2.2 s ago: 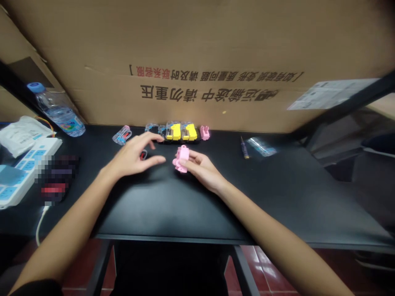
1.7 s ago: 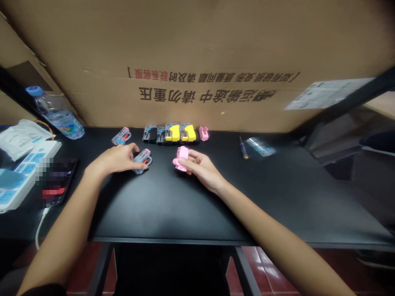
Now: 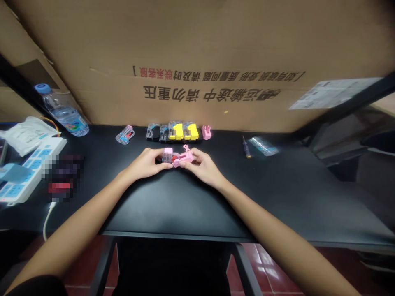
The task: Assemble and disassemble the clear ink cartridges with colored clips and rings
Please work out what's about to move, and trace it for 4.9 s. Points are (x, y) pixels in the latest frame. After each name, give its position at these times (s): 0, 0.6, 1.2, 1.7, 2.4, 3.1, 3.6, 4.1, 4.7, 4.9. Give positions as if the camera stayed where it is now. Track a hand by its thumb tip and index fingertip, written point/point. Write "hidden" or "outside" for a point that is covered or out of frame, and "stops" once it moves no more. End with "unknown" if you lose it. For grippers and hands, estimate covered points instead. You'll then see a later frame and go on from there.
pink plastic clip: (186, 158) (184, 158) (181, 166) (187, 145) (182, 153) (162, 137) (164, 133) (163, 129) stops
clear ink cartridge: (170, 158) (170, 157) (173, 170) (172, 142) (175, 148) (155, 134) (157, 131) stops
pink plastic clip: (207, 132) (207, 132) (207, 132) (207, 132) (207, 132) (207, 132) (207, 132) (207, 131) (217, 141) (221, 134)
clear ink cartridge: (125, 135) (125, 135) (125, 135) (125, 135) (125, 135) (125, 135) (125, 135) (131, 134) (145, 154) (147, 156)
left hand: (173, 165)/(174, 157) (175, 167)/(175, 154) (171, 164)/(182, 151) (170, 150)/(165, 157) (176, 160)/(168, 166) (156, 136)/(153, 148) (159, 138)/(162, 145) (139, 134)/(141, 127) (142, 149)/(145, 149) (145, 150)/(148, 149)
right hand: (178, 162)/(182, 160) (177, 162)/(178, 157) (180, 156)/(176, 153) (188, 149)/(187, 152) (176, 162)/(175, 162) (177, 159)/(172, 160) (176, 162)/(171, 163) (205, 144)/(200, 135) (216, 142)/(213, 137) (221, 138)/(222, 128)

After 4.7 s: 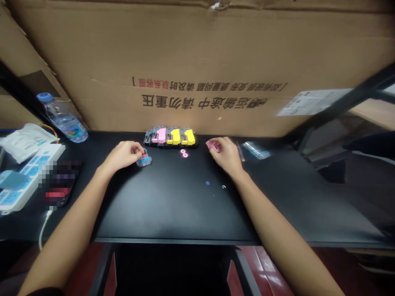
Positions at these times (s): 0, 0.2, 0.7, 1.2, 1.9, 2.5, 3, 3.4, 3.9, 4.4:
pink plastic clip: (213, 146) (216, 140) (173, 164) stops
clear ink cartridge: (144, 160) (146, 161) (145, 149) stops
small pink ring: (185, 155) (185, 155) hidden hidden (179, 165) stops
left hand: (140, 154)/(143, 155) (143, 155)/(146, 154) (180, 174)/(179, 157) (175, 174)/(178, 155) (173, 177)/(171, 158) (172, 175)/(175, 158) stops
right hand: (211, 147)/(208, 142) (216, 143)/(217, 134) (174, 162)/(180, 162) (180, 158)/(181, 162) (181, 166)/(177, 167) (178, 162)/(175, 162) (176, 164)/(174, 164) (175, 164)/(174, 164) (175, 163)/(178, 162) (180, 160)/(178, 159)

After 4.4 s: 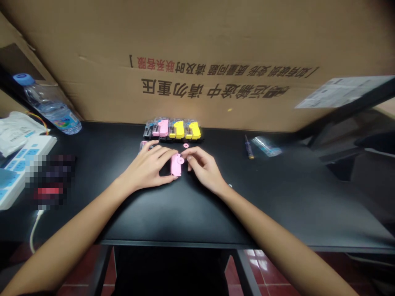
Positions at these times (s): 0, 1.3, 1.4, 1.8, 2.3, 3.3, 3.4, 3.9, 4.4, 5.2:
pink plastic clip: (176, 165) (171, 162) (171, 162) (172, 163) (172, 163) (173, 163) (173, 163) (177, 159) (179, 166) (191, 153)
clear ink cartridge: (143, 146) (143, 146) (143, 146) (143, 146) (143, 146) (143, 146) (143, 146) (143, 146) (143, 146) (152, 160)
small pink ring: (186, 146) (183, 161) (183, 162) (183, 164) (179, 166) (178, 167) (179, 166) hidden hidden hidden
left hand: (177, 175)/(179, 155) (174, 173)/(175, 152) (173, 173)/(175, 152) (173, 174)/(175, 152) (173, 173)/(177, 152) (175, 172)/(180, 153) (174, 172)/(179, 152) (177, 172)/(179, 148) (181, 177)/(185, 152) (158, 160)/(143, 163)
right hand: (184, 156)/(181, 156) (183, 162)/(178, 159) (183, 162)/(178, 161) (185, 162)/(178, 161) (176, 166)/(175, 162) (175, 166)/(181, 158) (179, 161)/(182, 156) (179, 163)/(173, 164) (176, 169)/(170, 164) (185, 154)/(184, 149)

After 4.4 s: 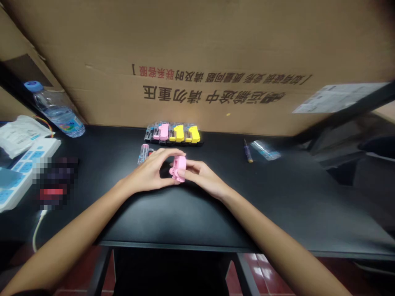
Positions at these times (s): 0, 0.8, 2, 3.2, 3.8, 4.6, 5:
pink plastic clip: (179, 169) (190, 156) (187, 159) (185, 162) (184, 163) (179, 153) (189, 150)
clear ink cartridge: (145, 153) (152, 163) (168, 162) (168, 160) (169, 163) (170, 149) (174, 149)
left hand: (180, 180)/(185, 155) (158, 163)/(143, 166) (171, 168)/(168, 164) (173, 170)/(173, 163) (174, 171)/(173, 164) (174, 163)/(170, 162) (170, 155)/(165, 161)
right hand: (176, 172)/(170, 167) (184, 157)/(183, 152) (181, 168)/(183, 157) (176, 170)/(180, 162) (175, 171)/(177, 162) (185, 159)/(177, 155) (194, 151)/(191, 157)

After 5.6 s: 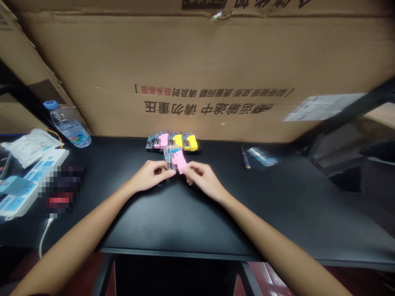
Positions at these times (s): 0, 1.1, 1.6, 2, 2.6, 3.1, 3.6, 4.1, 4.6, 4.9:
pink plastic clip: (180, 161) (186, 146) (187, 142) (186, 142) stops
clear ink cartridge: (171, 157) (180, 144) (181, 139) (180, 139) stops
left hand: (175, 171)/(167, 176) (173, 174)/(175, 160) (174, 175)/(176, 166) (173, 175)/(175, 170) (172, 174)/(175, 173) (157, 160)/(145, 138) (157, 161)/(145, 143) (154, 162)/(148, 148) stops
right hand: (183, 167)/(183, 174) (190, 158)/(187, 150) (190, 158)/(193, 153) (191, 158)/(189, 148) (186, 161)/(183, 145) (197, 158)/(202, 145) (196, 159)/(199, 148) (196, 160)/(199, 148) stops

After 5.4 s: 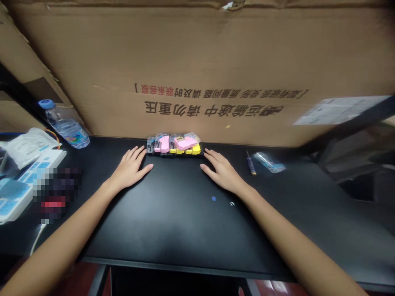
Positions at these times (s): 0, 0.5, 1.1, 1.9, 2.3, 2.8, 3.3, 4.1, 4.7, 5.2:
pink plastic clip: (187, 143) (187, 143) (187, 143) (187, 143) (187, 143) (187, 143) (184, 143) (183, 137) (175, 176) (182, 178)
clear ink cartridge: (181, 140) (181, 140) (181, 140) (181, 140) (181, 140) (181, 140) (179, 139) (180, 133) (168, 177) (167, 172)
left hand: (152, 165)/(148, 150) (151, 165)/(148, 150) (151, 165)/(147, 150) (151, 164)/(146, 148) (152, 165)/(147, 150) (152, 165)/(148, 150) (151, 162)/(147, 149) (151, 162)/(148, 149) (173, 179)/(179, 169) (167, 172)/(169, 164)
right hand: (201, 165)/(200, 153) (201, 165)/(200, 153) (201, 165)/(201, 153) (201, 165)/(201, 153) (201, 165)/(201, 153) (205, 159)/(204, 147) (187, 162)/(182, 153) (186, 153)/(180, 143) (184, 183)/(179, 181) (187, 181)/(187, 175)

